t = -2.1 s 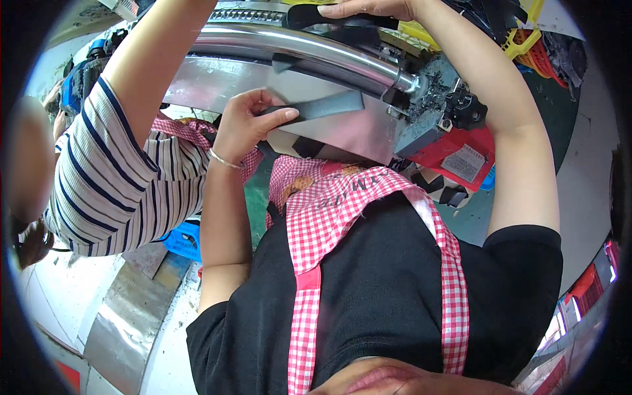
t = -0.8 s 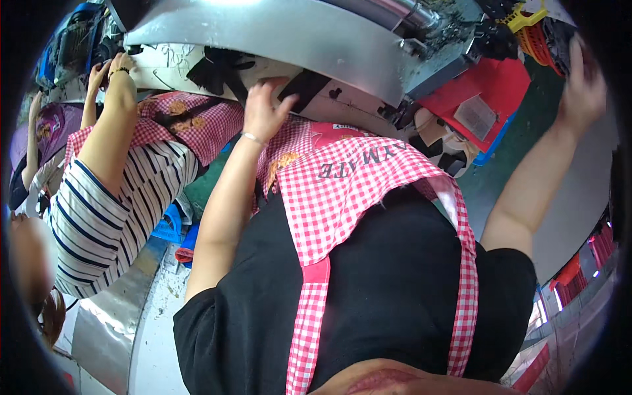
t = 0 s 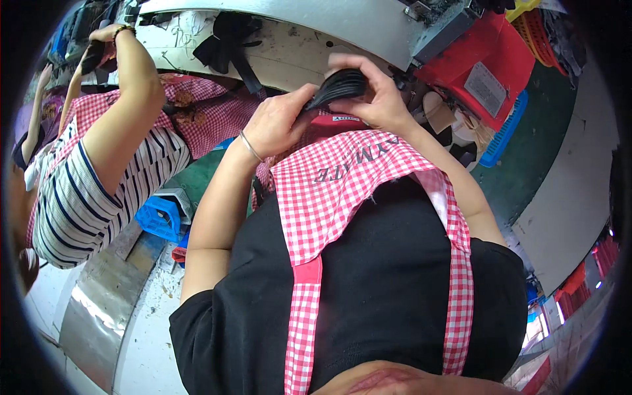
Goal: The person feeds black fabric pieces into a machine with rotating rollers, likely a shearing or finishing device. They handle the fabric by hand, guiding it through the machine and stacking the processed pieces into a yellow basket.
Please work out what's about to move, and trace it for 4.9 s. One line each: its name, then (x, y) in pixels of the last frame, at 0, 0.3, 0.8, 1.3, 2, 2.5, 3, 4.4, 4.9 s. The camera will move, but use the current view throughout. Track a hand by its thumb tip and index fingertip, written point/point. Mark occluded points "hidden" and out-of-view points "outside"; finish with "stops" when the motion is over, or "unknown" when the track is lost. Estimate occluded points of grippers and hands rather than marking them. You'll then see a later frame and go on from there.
stack of black fabric strips: (334, 89) (324, 78) (344, 5) (325, 42) (343, 44) (341, 51) (336, 49) (322, 76) outside
left hand: (313, 115)/(315, 94) (303, 98)/(295, 69) (295, 6)/outside (294, 15)/(278, 23) (310, 16)/(293, 8) (315, 8)/(290, 5) (318, 11)/(297, 7) (318, 53)/(313, 35) (323, 16)/(304, 11)
right hand: (332, 106)/(333, 71) (349, 72)/(354, 52) (381, 2)/outside outside outside outside outside outside outside

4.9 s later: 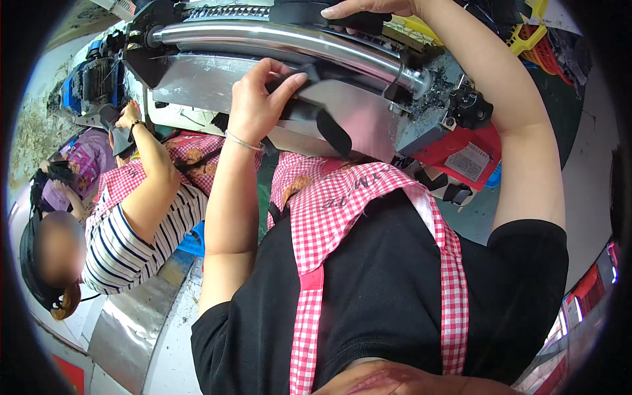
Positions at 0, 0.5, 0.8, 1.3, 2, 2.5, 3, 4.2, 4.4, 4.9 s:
stack of black fabric strips: (326, 14) (329, 15) outside outside (404, 15) hidden hidden hidden hidden hidden
large bundle of black fabric strips: hidden hidden hidden hidden (240, 125) (240, 125) (244, 101) (309, 195) (313, 203) (316, 216)
thin rubber band: hidden hidden hidden hidden hidden hidden (238, 103) (316, 189) (319, 205) (315, 209)
left hand: (302, 86)/(288, 80) (291, 74)/(270, 68) (250, 101)/(235, 93) (253, 117)/(248, 110) (366, 209)/(373, 202) (309, 150)/(319, 132) (238, 120)/(216, 93) (310, 199)/(324, 193) (307, 204)/(325, 199) (314, 217)/(331, 199)
right hand: (326, 18)/(324, 18) (333, 26)/(328, 18) outside outside (455, 186)/(454, 182) (318, 153)/(310, 130) (257, 123)/(263, 113) (324, 195)/(322, 191) (326, 210)/(323, 210) (320, 215)/(324, 213)

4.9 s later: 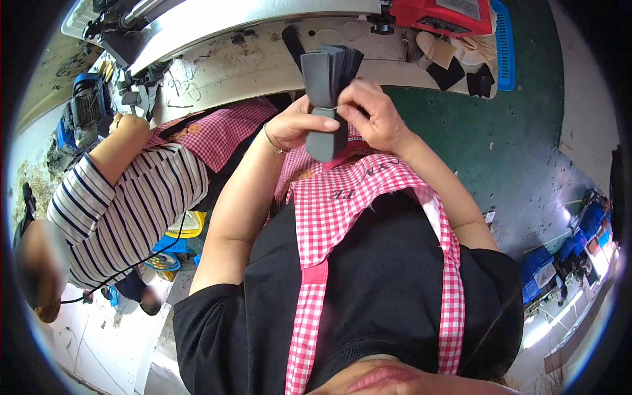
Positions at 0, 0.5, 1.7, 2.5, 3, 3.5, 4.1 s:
large bundle of black fabric strips: (327, 99) (342, 134) (334, 75) (327, 68) stops
left hand: (329, 116)/(346, 99) (331, 148)/(324, 122) (330, 72)/(357, 73) (319, 87)/(305, 70) stops
right hand: (337, 114)/(341, 107) (416, 66)/(413, 68) (335, 90)/(340, 80) (326, 85)/(335, 85) (319, 86)/(333, 87) stops

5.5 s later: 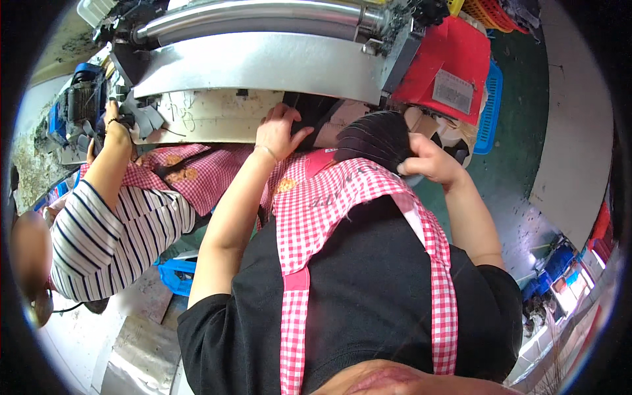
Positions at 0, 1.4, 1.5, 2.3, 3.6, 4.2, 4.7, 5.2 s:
large bundle of black fabric strips: (312, 113) (293, 117) stops
stack of black fabric strips: (375, 138) (309, 64) (308, 66) (308, 64) (294, 70) (308, 56) outside outside
left hand: (307, 128)/(296, 119) (283, 55)/(268, 58) (282, 57)/(268, 61) (279, 52)/(260, 51) (273, 61)/(261, 61) (281, 47)/(264, 49) (279, 58)/(270, 55) (264, 50)/(252, 45)
right hand: (402, 169)/(379, 147) outside/(316, 4) outside/(314, 5) outside outside/(316, 3) outside/(327, 3) (329, 0)/(332, 9) (328, 6)/(324, 9)

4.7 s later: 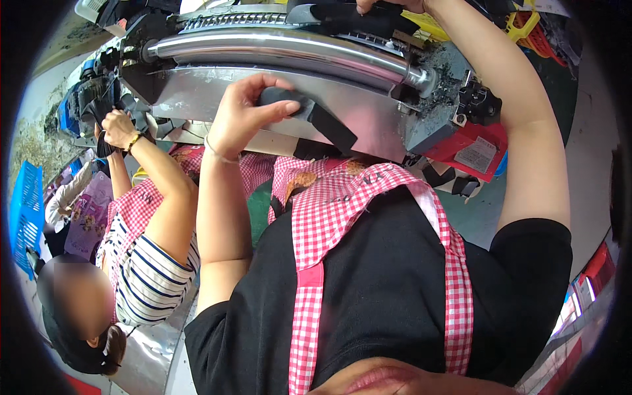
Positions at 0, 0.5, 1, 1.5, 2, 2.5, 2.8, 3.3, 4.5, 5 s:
large bundle of black fabric strips: (316, 150) (316, 150) (316, 150) (316, 150) (316, 150) (316, 150) (316, 150) (337, 123) stops
stack of black fabric strips: (341, 16) (337, 15) outside outside outside hidden hidden hidden hidden hidden
left hand: (296, 98)/(286, 87) (280, 87)/(266, 78) (278, 119)/(271, 109) (289, 101)/(282, 93) (274, 140)/(269, 134) (269, 151)/(265, 144) (298, 141)/(295, 135) (332, 140)/(331, 134) (338, 134)/(334, 129) (338, 140)/(338, 133)
right hand: (348, 12)/(351, 18) (347, 28)/(342, 21) outside outside outside unknown

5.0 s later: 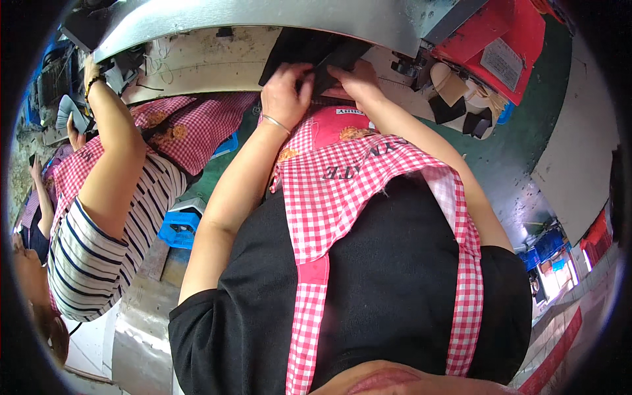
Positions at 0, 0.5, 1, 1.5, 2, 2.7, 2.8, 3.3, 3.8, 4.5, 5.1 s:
large bundle of black fabric strips: (312, 55) (317, 60) (317, 65) (299, 69) stops
stack of black fabric strips: hidden hidden hidden (354, 104) (326, 107) (297, 21) (309, 12) (311, 22) (313, 3) (320, 8) (326, 11)
left hand: (311, 76)/(310, 68) (306, 66)/(298, 57) (316, 79)/(305, 64) (341, 104)/(331, 86) (317, 112)/(325, 96) (263, 17)/(253, 11) (272, 5)/outside outside/(247, 8) outside outside outside
right hand: (327, 69)/(331, 66) (324, 71)/(329, 67) (323, 76)/(328, 76) (361, 95)/(356, 93) (349, 120)/(358, 107) unknown

